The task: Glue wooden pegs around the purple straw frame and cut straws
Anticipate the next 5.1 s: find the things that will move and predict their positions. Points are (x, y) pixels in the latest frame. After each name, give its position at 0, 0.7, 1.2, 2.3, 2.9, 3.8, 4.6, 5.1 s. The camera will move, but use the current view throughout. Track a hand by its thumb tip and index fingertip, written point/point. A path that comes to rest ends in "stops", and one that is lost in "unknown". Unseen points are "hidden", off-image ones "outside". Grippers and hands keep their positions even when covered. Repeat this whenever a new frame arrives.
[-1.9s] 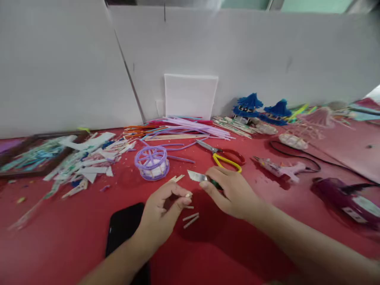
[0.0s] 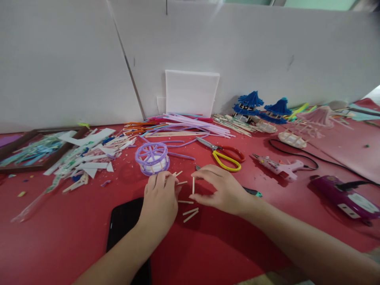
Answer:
green and black utility knife: (230, 184) (230, 184) (230, 184) (230, 184) (230, 184) (222, 181) (207, 195) (208, 195)
short wooden peg: (194, 185) (192, 180) (191, 181) (188, 186) (188, 186) (189, 201) stops
short wooden peg: (182, 183) (195, 188) (189, 181) (185, 186) (185, 187) (176, 177) (179, 188) (179, 188)
left hand: (174, 186)/(177, 184) (189, 188)/(191, 186) (184, 185)/(190, 184) (181, 189)/(185, 191) (181, 187)/(185, 191) (178, 172)/(173, 171) (184, 191)/(190, 190) (183, 191)/(190, 191)
right hand: (191, 196)/(191, 178) (194, 184)/(190, 175) (190, 185)/(188, 186) (193, 190)/(188, 191) (192, 190)/(188, 192) (210, 183)/(217, 178) (195, 198)/(199, 200) (194, 197)/(199, 202)

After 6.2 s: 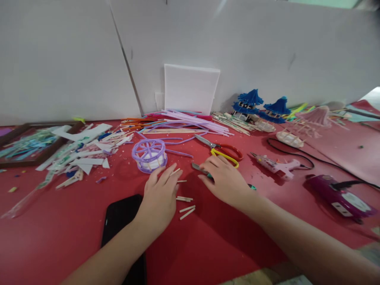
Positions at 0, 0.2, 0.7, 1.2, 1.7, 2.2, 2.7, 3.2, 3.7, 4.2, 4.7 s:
green and black utility knife: (221, 178) (226, 181) (226, 181) (226, 181) (226, 181) (226, 181) (226, 181) (222, 179) (212, 168) (202, 190) (203, 189)
short wooden peg: (181, 181) (181, 181) (182, 185) (185, 182) (187, 178) (184, 182) (184, 185) (187, 201) stops
short wooden peg: (183, 199) (183, 199) (186, 206) stops
short wooden peg: hidden hidden hidden (179, 180) (180, 181) (181, 183) (182, 184) (174, 174) (181, 176) (185, 184) (184, 183)
left hand: (173, 184)/(181, 173) (174, 184)/(182, 174) (171, 185)/(178, 182) (173, 181)/(181, 184) (175, 186)/(182, 183) (177, 186)/(181, 174) (181, 185)/(184, 186) (178, 173)/(175, 172) (182, 178)/(181, 180) (177, 188)/(184, 185) (179, 187)/(184, 184)
right hand: (201, 175)/(200, 172) (189, 196)/(188, 194) (194, 202)/(191, 207) (191, 192)/(189, 196) (191, 179)/(186, 180) (188, 183)/(182, 185) (184, 185)/(183, 189) (200, 186)/(198, 183) (210, 170)/(206, 168) (193, 195)/(195, 196) (193, 194)/(194, 193)

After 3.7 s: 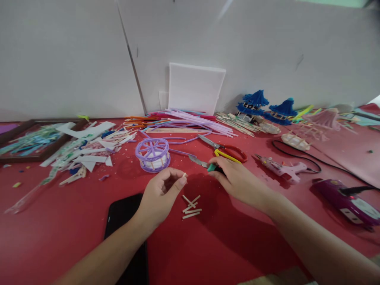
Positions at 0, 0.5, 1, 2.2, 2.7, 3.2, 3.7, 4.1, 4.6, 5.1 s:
green and black utility knife: (216, 169) (206, 191) (207, 190) (204, 189) (208, 193) stops
short wooden peg: (184, 176) (189, 184) (188, 183) (188, 182) hidden hidden hidden hidden hidden hidden
left hand: (185, 179)/(184, 180) (180, 188)/(188, 185) (183, 187)/(187, 184) (184, 188)/(186, 183) (186, 194)/(192, 186) (186, 191)/(191, 186) stops
right hand: (213, 171)/(209, 169) (196, 196)/(198, 197) (197, 195)/(197, 193) (194, 193)/(193, 191) (198, 197)/(196, 194) (199, 197)/(194, 190) (199, 195)/(194, 189) stops

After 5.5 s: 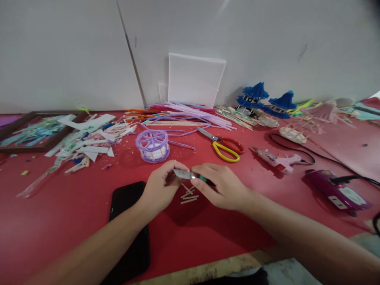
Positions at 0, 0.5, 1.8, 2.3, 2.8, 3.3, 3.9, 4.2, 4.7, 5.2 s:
left hand: (182, 177)/(187, 173) (181, 178)/(186, 175) (180, 181)/(191, 175) (179, 180)/(190, 176) (181, 181)/(191, 176) (180, 180)/(190, 175) (178, 180)/(190, 175) (179, 179)/(190, 175) (179, 179)/(190, 175) (178, 185)/(190, 183)
right hand: (193, 181)/(191, 178) (193, 182)/(195, 185) (194, 184)/(198, 186) (194, 182)/(199, 185) (194, 184)/(199, 187) (195, 183)/(200, 186) (195, 184)/(200, 186) (195, 183)/(199, 186) (194, 183)/(198, 185) (194, 186)/(205, 191)

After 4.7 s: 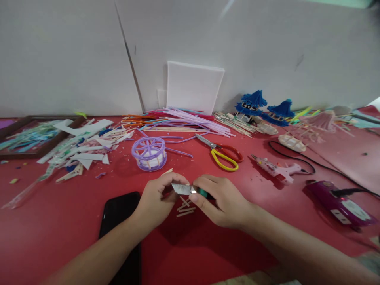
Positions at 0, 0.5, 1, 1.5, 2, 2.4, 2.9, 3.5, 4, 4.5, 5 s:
green and black utility knife: (204, 192) (204, 196) (207, 196) (205, 186) (201, 194) (202, 195) (203, 197) (206, 192) (205, 182) (218, 196) (217, 197)
left hand: (176, 190)/(187, 186) (174, 197)/(187, 195) (178, 197)/(187, 198) (178, 186)/(183, 187) (172, 194)/(186, 189) (173, 194)/(186, 189) (175, 196)/(187, 196) (175, 189)/(186, 192) (179, 182)/(180, 184) (186, 188)/(189, 189) (189, 190)/(184, 186)
right hand: (192, 196)/(196, 198) (191, 200)/(203, 205) (194, 198)/(204, 202) (192, 189)/(195, 192) (189, 198)/(196, 199) (189, 198)/(198, 201) (190, 202)/(200, 206) (191, 197)/(200, 201) (192, 185)/(197, 182) (203, 192)/(194, 183) (205, 191)/(196, 192)

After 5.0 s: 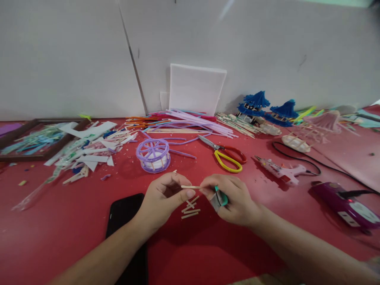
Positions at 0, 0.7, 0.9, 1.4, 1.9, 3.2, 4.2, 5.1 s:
green and black utility knife: (222, 199) (209, 194) (209, 196) (209, 196) (209, 196) (210, 196) (213, 197) (210, 200)
left hand: (195, 191)/(189, 188) (189, 191)/(196, 192) (186, 193)/(195, 192) (184, 192)/(194, 192) (183, 193)/(193, 192) (184, 193)/(194, 193) (191, 188)/(191, 196) (185, 190)/(193, 195)
right hand: (210, 192)/(202, 193) (197, 194)/(201, 197) (197, 196)/(203, 200) (196, 198)/(203, 202) (196, 198)/(203, 201) (197, 198)/(204, 203) (198, 200)/(206, 204) (197, 202)/(204, 206)

